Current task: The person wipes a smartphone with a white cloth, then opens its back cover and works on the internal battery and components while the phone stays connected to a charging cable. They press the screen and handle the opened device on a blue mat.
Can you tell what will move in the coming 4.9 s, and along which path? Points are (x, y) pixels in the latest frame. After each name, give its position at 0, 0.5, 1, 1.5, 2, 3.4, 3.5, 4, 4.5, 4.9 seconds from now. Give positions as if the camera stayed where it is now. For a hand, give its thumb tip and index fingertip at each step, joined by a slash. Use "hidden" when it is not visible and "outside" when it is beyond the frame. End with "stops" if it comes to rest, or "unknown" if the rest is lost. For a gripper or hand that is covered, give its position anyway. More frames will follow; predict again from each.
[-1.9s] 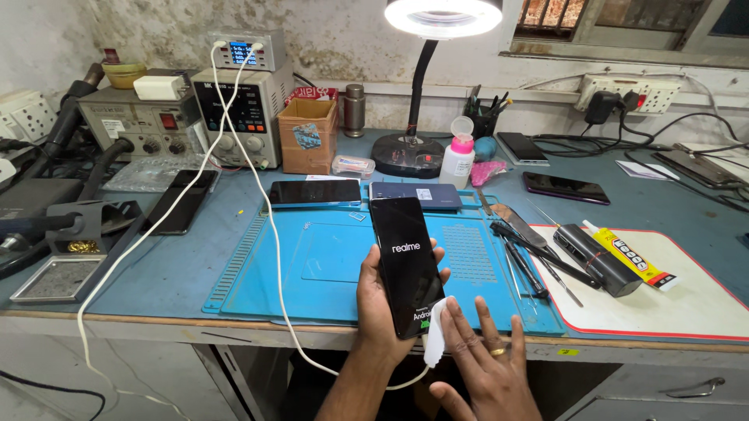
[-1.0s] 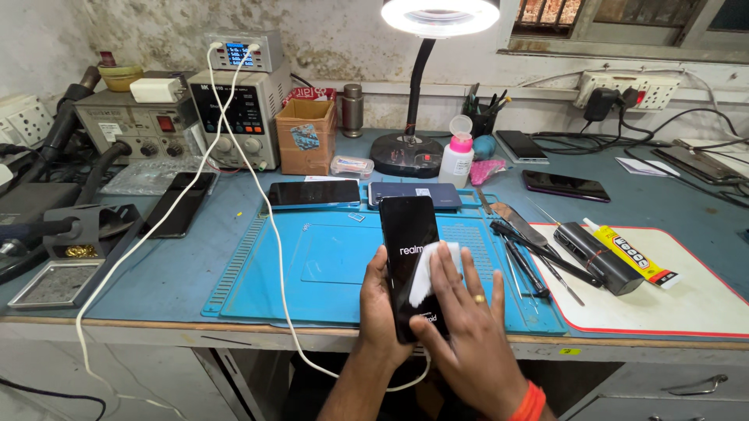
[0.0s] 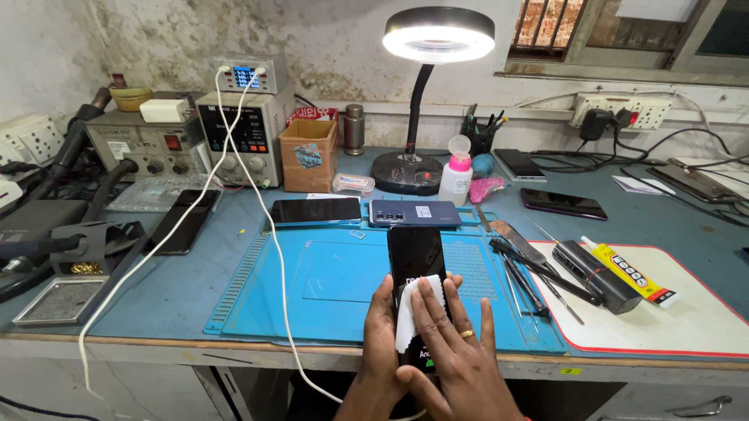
black realme smartphone with open back: (419, 292) (421, 295) (424, 306) (425, 307) (417, 297) (423, 307) (419, 306) (430, 309) (412, 304) (336, 291)
white cleaning cloth: (413, 309) (409, 325) (407, 248) (436, 268) (427, 369) (428, 248) (416, 260) (452, 248) (450, 276) (451, 281)
left hand: (384, 280)/(441, 274) (386, 285)/(444, 278) (396, 287)/(430, 271) (390, 287)/(429, 275) (379, 281)/(428, 269) (395, 282)/(430, 266) (393, 287)/(433, 268) (394, 284)/(443, 272) (370, 282)/(427, 268) (322, 282)/(333, 259)
right hand: (401, 371)/(421, 295) (395, 390)/(411, 314) (395, 294)/(414, 226) (423, 317)/(444, 252) (427, 387)/(429, 356) (408, 296)/(431, 227) (394, 310)/(419, 238) (458, 264)/(461, 240) (461, 280)/(451, 276) (462, 278)/(452, 273)

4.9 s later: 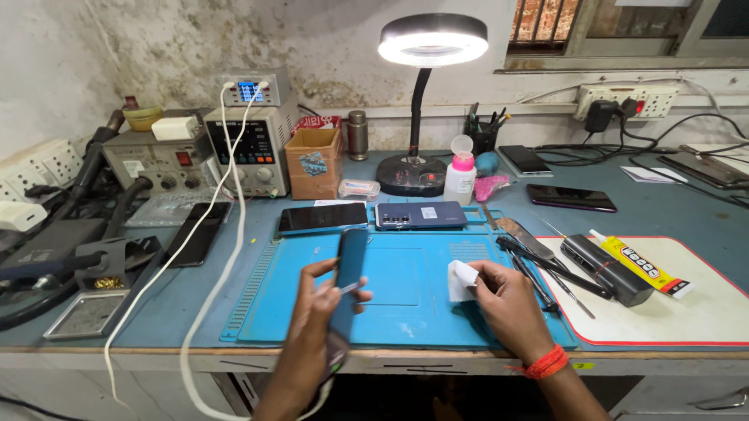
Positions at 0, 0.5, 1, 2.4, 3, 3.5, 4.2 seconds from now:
black realme smartphone with open back: (346, 295) (281, 249) (283, 267) (271, 271) (271, 271) (257, 285) (257, 285)
left hand: (333, 286)/(342, 264) (295, 262)/(268, 230) (300, 278)/(271, 240) (289, 288)/(245, 230) (288, 286)/(246, 232) (368, 276)/(336, 224) (447, 274)/(448, 274)
right hand: (473, 276)/(463, 272) (468, 275)/(460, 271) (470, 276)/(462, 271) (474, 275)/(464, 270) (473, 275)/(463, 270) (468, 277)/(460, 267) (469, 269)/(463, 251)

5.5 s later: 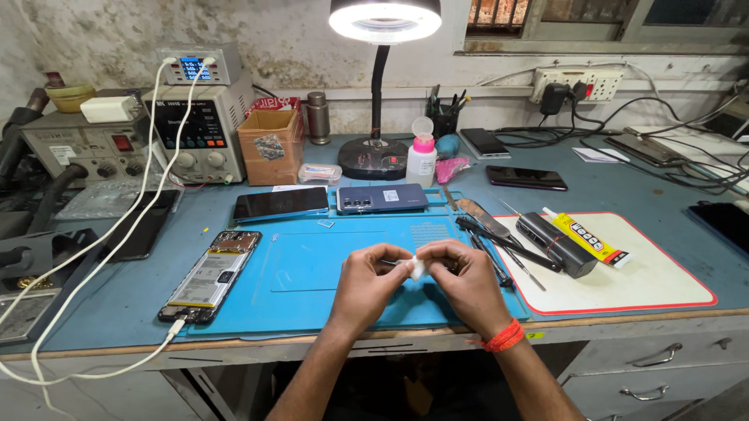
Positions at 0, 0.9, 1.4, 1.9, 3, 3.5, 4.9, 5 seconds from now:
black realme smartphone with open back: (212, 277) (212, 277) (212, 277) (212, 277) (231, 261) (230, 258) (367, 245) (369, 246)
white cleaning cloth: (417, 268) (497, 230) (544, 207) stops
left hand: (410, 267)/(411, 262) (411, 264)/(413, 261) (420, 264)/(419, 259) (425, 264)/(425, 260) (260, 277)/(205, 227) (246, 277)/(194, 221) (365, 247)/(361, 226) (366, 247)/(361, 225)
right hand: (427, 263)/(418, 255) (496, 220)/(481, 216) (551, 183)/(558, 162) (416, 236)/(416, 209) (408, 246)/(409, 230) (406, 247)/(407, 232) (412, 227)/(411, 220) (420, 216)/(410, 220)

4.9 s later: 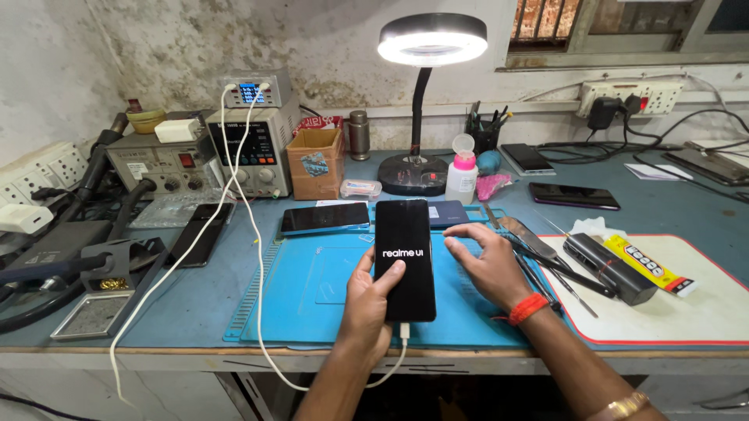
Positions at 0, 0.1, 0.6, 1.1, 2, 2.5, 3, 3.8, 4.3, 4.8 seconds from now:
black realme smartphone with open back: (405, 261) (407, 262) (420, 265) (431, 265) (395, 259) (399, 261) (411, 272) stops
left hand: (403, 263)/(398, 241) (403, 262)/(399, 240) (415, 257)/(425, 244) (449, 276)/(442, 252) (389, 261)/(411, 247) (398, 266)/(412, 247) (407, 276)/(433, 255) (406, 275)/(431, 256) (408, 277)/(432, 260) (396, 268)/(426, 275)
right hand: (449, 243)/(449, 236) (458, 232)/(448, 236) (462, 254)/(444, 258) (462, 267)/(445, 254) (412, 308)/(398, 266) (414, 302)/(404, 263) (438, 278)/(441, 239) (440, 278)/(426, 247) stops

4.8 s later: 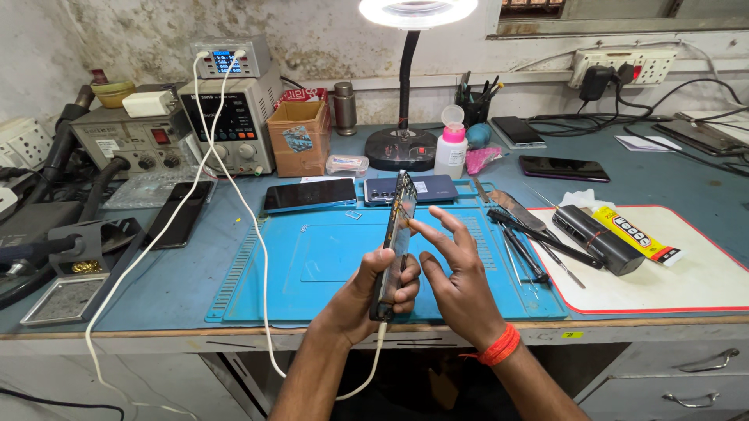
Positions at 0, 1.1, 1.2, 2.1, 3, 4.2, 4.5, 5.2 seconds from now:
black realme smartphone with open back: (394, 247) (401, 248) (402, 248) (408, 251) (396, 255) (412, 258) (411, 258) (416, 263)
left hand: (385, 245)/(415, 251) (392, 247)/(421, 256) (394, 246)/(412, 277) (407, 253)/(421, 261) (370, 236)/(437, 250) (387, 238)/(443, 243) (384, 237)/(444, 243) (401, 251)/(445, 256)
right hand: (426, 257)/(411, 223) (428, 256)/(418, 219) (426, 257)/(417, 220) (432, 254)/(423, 217) (448, 233)/(440, 216) (459, 228)/(450, 226) (467, 227)/(455, 228) (464, 228)/(455, 237)

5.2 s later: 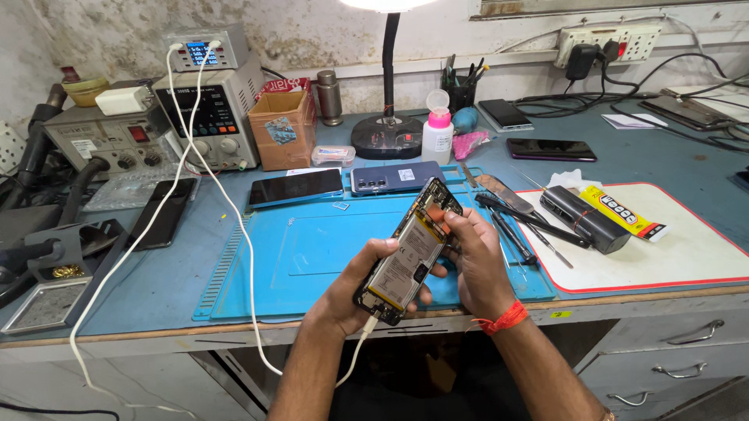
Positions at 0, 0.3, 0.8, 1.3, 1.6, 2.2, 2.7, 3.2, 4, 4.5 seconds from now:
right hand: (454, 214)/(446, 223) (453, 217)/(442, 221) (452, 217)/(442, 221) (451, 221)/(440, 217) (447, 220)/(438, 217) (444, 219)/(435, 217) (442, 218)/(437, 218) (442, 217)/(439, 205) (436, 223)/(435, 199) (416, 239)/(440, 190)

